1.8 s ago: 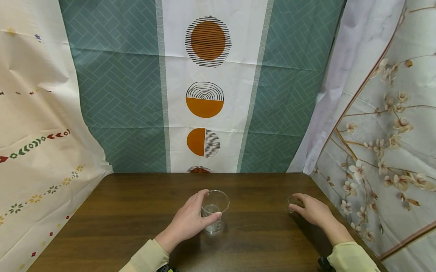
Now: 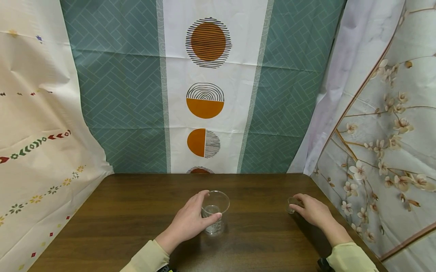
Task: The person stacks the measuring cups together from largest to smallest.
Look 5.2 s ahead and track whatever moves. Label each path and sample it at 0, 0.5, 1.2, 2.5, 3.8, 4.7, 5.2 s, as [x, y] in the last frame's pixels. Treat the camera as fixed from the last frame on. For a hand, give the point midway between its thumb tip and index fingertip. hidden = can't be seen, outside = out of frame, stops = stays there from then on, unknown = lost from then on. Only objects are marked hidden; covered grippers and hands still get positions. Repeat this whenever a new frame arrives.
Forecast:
small clear measuring cup: [293, 205] [292, 205] [289, 205] [277, 202] [269, 201] [262, 200] [258, 200]
right hand: [290, 203] [289, 203] [287, 202] [274, 200] [267, 199] [260, 198] [256, 198]

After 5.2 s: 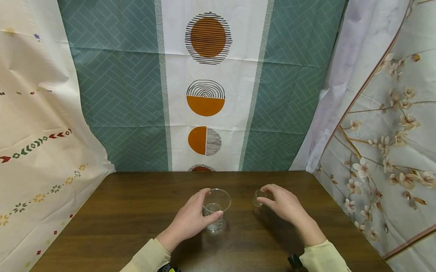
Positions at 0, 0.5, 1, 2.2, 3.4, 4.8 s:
small clear measuring cup: [260, 198] [257, 198] [255, 198] [248, 196] [243, 193] [231, 190]
right hand: [258, 196] [256, 196] [253, 196] [246, 194] [241, 191] [229, 188]

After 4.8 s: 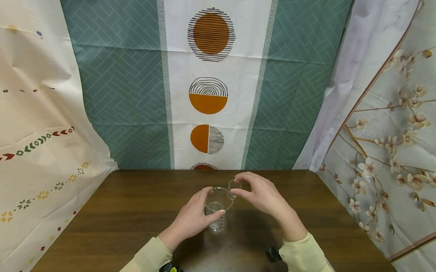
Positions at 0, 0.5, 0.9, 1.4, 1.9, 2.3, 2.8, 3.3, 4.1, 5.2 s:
small clear measuring cup: [234, 189] [228, 189] [226, 188] [224, 190] [221, 192] [219, 194] [219, 195] [219, 196] [219, 197] [218, 200]
right hand: [231, 187] [226, 187] [223, 187] [221, 188] [218, 190] [217, 192] [217, 194] [217, 195] [215, 197] [213, 202]

